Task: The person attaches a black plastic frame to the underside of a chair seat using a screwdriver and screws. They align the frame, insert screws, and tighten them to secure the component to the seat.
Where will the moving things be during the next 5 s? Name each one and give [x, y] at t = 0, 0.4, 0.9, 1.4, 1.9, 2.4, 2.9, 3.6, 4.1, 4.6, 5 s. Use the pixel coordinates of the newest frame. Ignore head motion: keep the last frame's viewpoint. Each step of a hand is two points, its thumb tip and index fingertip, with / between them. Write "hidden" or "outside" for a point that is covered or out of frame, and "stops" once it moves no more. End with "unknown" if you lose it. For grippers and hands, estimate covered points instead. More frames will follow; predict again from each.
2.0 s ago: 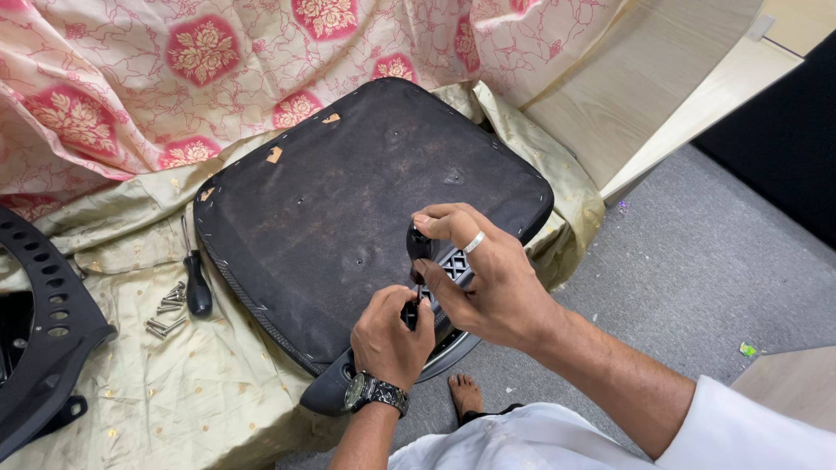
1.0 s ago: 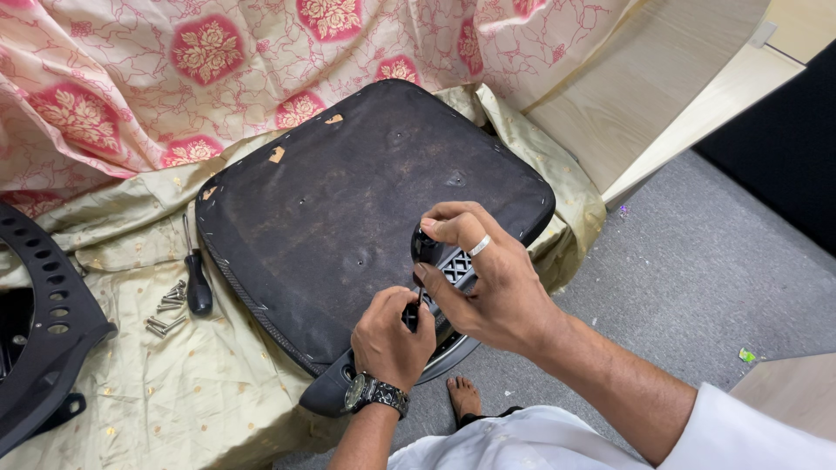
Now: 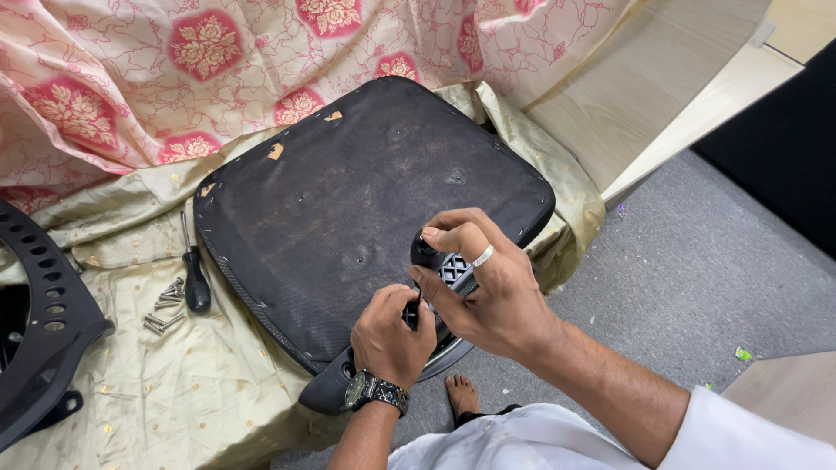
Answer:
black-handled screwdriver: [425, 260] [422, 256] [424, 254] [424, 255] [426, 257] [432, 251] [441, 250] [438, 252] [441, 252] stops
left hand: [421, 302]/[413, 294] [421, 303]/[413, 291] [437, 336]/[403, 288] [407, 335]/[398, 273] [405, 339]/[392, 281] [402, 338]/[392, 279] [410, 342]/[397, 286] [408, 342]/[397, 288] [408, 342]/[398, 292] stops
right hand: [417, 276]/[432, 237] [418, 273]/[431, 237] [421, 268]/[431, 231] [423, 273]/[430, 235] [420, 271]/[432, 235] [428, 266]/[444, 235] [426, 254]/[454, 232] [426, 262]/[449, 239] [428, 258]/[446, 233] [428, 251]/[460, 233] [426, 253]/[455, 237]

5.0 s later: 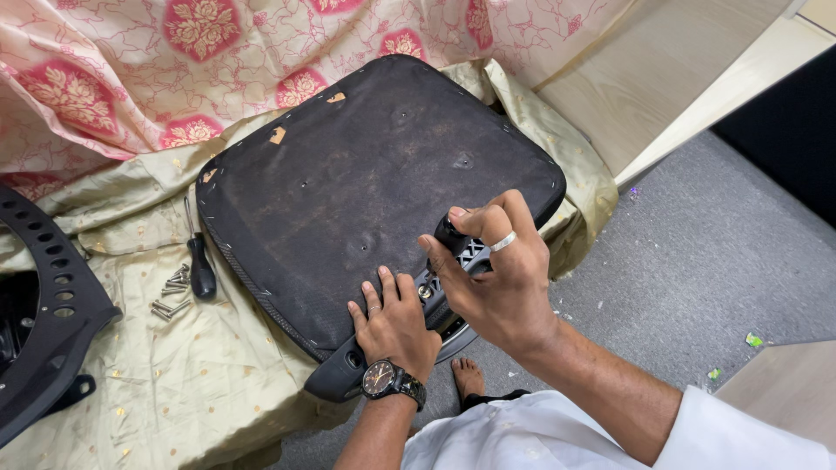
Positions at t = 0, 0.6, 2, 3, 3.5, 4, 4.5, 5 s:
black-handled screwdriver: [447, 240] [446, 219] [436, 244] [496, 252] [491, 255] [493, 262] [520, 272] [540, 279]
silver screw: hidden hidden hidden hidden hidden [266, 238] [398, 258] [448, 262]
left hand: [409, 328]/[402, 282] [423, 337]/[402, 269] [424, 332]/[403, 274] [198, 311]/[197, 306] [191, 305]/[175, 297] [281, 233]/[286, 224] [410, 262]/[398, 252] [467, 270]/[435, 233]
right hand: [427, 240]/[456, 224] [451, 218]/[462, 173] [419, 234]/[464, 215] [509, 207]/[526, 187] [502, 212]/[518, 193] [509, 218]/[524, 204] [535, 225]/[528, 232] [457, 260]/[453, 263]

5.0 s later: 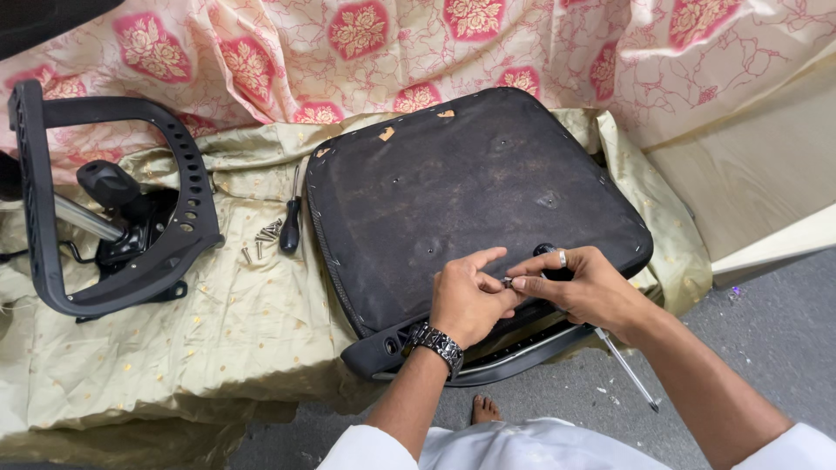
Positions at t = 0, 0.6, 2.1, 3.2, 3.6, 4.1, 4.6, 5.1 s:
black-handled screwdriver: [594, 324] [619, 298] [618, 261] [618, 208] [612, 206] [597, 216] [608, 218] [600, 219]
silver screw: [507, 281] [517, 254] [551, 278] stops
left hand: [523, 294]/[503, 251] [526, 258]/[518, 245] [559, 282]/[553, 275] [557, 282]/[547, 274] [557, 284]/[547, 272] [560, 288]/[549, 278] [562, 286]/[551, 273] [562, 284]/[550, 271]
right hand: [517, 281]/[512, 283] [552, 258]/[540, 242] [612, 220]/[618, 205] [603, 206]/[664, 149] [595, 212]/[651, 151] [593, 223]/[621, 173] [595, 222]/[637, 177] [581, 229]/[617, 188]

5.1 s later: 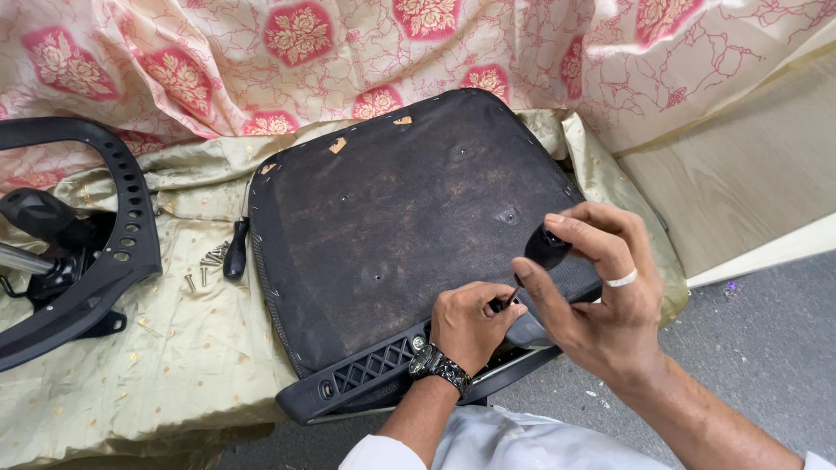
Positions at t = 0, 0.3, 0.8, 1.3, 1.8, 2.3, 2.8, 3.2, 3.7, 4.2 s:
right hand: [522, 264]/[554, 222] [511, 267]/[548, 220] [531, 266]/[563, 219] [520, 264]/[559, 220] [536, 257]/[564, 214] [536, 256]/[576, 212] [534, 259]/[576, 218] [542, 263]/[586, 221] [536, 260]/[585, 221] [536, 263]/[581, 217]

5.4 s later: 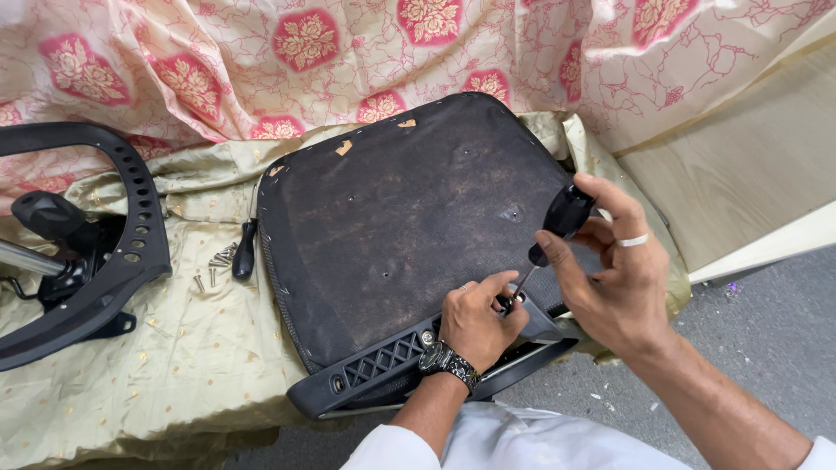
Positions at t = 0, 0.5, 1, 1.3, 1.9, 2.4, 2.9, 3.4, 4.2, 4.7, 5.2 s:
black-handled screwdriver: [558, 227] [653, 204] [658, 218] [657, 217] [647, 215] [626, 218] [599, 228] [570, 244] [561, 242] [567, 254] [564, 253]
silver screw: [513, 299] [497, 293] [518, 297] [522, 293] [515, 299] stops
left hand: [515, 305]/[515, 274] [506, 291]/[498, 249] [518, 299]/[526, 248] [519, 296]/[531, 242] [518, 304]/[521, 250] [519, 306]/[516, 248] [521, 307]/[508, 249] [518, 308]/[508, 251] stops
right hand: [546, 237]/[584, 178] [650, 191]/[728, 153] [652, 208]/[728, 172] [654, 210]/[726, 172] [642, 209]/[712, 170] [611, 217]/[682, 167] [586, 233]/[648, 176] [558, 257]/[601, 200] [553, 255]/[587, 208] [543, 261]/[588, 212] [559, 267]/[591, 222]

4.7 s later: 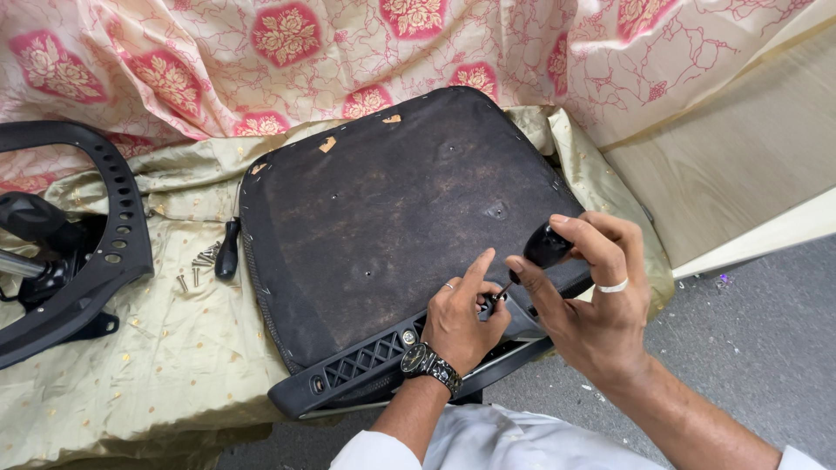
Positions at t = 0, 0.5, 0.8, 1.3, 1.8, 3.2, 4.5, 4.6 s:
right hand: [516, 261]/[557, 213] [531, 267]/[561, 222] [536, 262]/[572, 221] [527, 260]/[570, 222] [524, 257]/[573, 219] [532, 253]/[565, 216] [536, 245]/[574, 208] [537, 250]/[571, 215]

